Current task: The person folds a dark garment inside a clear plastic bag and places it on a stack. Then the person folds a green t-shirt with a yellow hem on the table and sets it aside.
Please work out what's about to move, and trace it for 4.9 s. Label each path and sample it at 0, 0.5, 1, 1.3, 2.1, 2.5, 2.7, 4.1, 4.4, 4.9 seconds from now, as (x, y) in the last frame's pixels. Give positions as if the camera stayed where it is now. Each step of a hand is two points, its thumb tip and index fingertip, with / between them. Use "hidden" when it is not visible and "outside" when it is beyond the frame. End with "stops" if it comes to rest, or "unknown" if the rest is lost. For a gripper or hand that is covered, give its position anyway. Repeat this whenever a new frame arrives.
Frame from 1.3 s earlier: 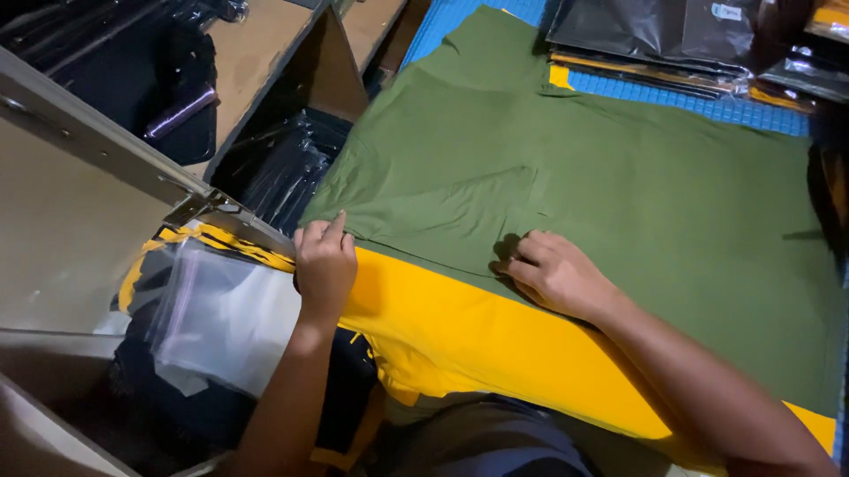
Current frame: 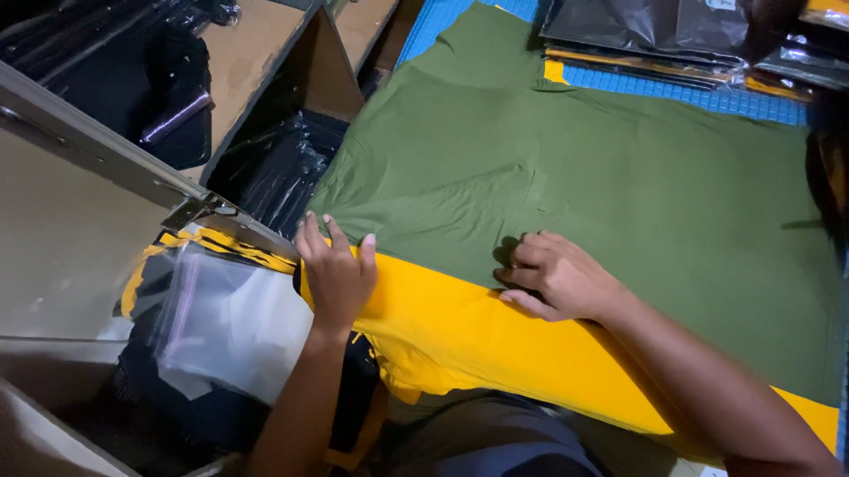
left hand: (363, 240)/(331, 217) (391, 245)/(335, 214) (455, 252)/(430, 204) (456, 254)/(399, 206) (385, 227)/(321, 198) (458, 261)/(444, 217) (455, 262)/(426, 211) (459, 269)/(421, 214) (522, 195)/(516, 176) (558, 100)/(563, 84)
right hand: (500, 297)/(508, 282) (481, 285)/(481, 252) (401, 250)/(403, 203) (456, 233)/(478, 174) (486, 218)/(517, 160) (456, 258)/(463, 194) (476, 276)/(490, 207) (746, 276)/(789, 247) (674, 218)/(686, 191) (629, 125)/(653, 89)

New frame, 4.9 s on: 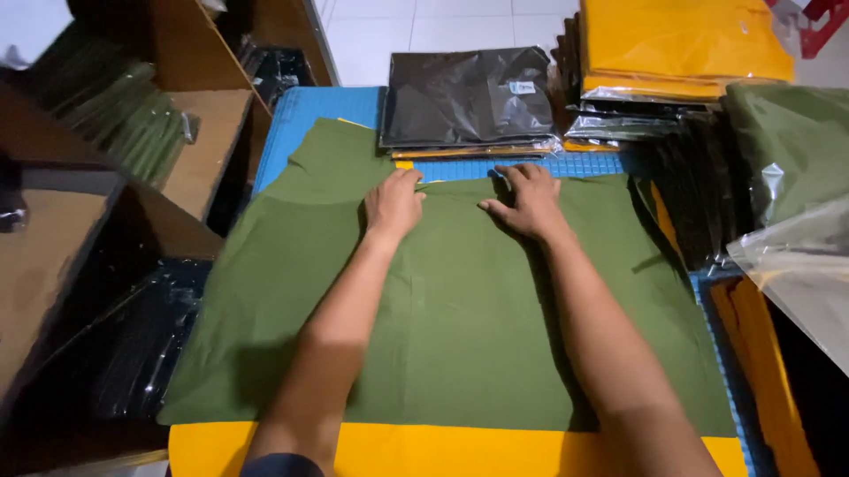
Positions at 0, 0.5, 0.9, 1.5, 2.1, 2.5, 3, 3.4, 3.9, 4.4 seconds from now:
green t-shirt: (444, 294) (443, 295) (444, 294) (450, 297) (450, 299) (443, 305) (442, 350) (456, 356) (483, 377) (473, 371)
left hand: (420, 196)/(420, 180) (422, 200)/(424, 194) (418, 201)/(419, 192) (415, 203)/(407, 202) (347, 184)/(355, 179) (303, 204)/(309, 195) (284, 274)/(278, 265) (291, 319)/(279, 313) (284, 344)/(286, 345) (279, 368)/(277, 370)
right hand: (488, 204)/(497, 169) (499, 202)/(496, 175) (494, 197)/(497, 192) (541, 207)/(536, 200) (607, 209)/(596, 203) (638, 205)/(634, 191) (656, 261)/(655, 250) (675, 285)/(664, 271) (718, 298)/(717, 298) (709, 339)/(694, 314)

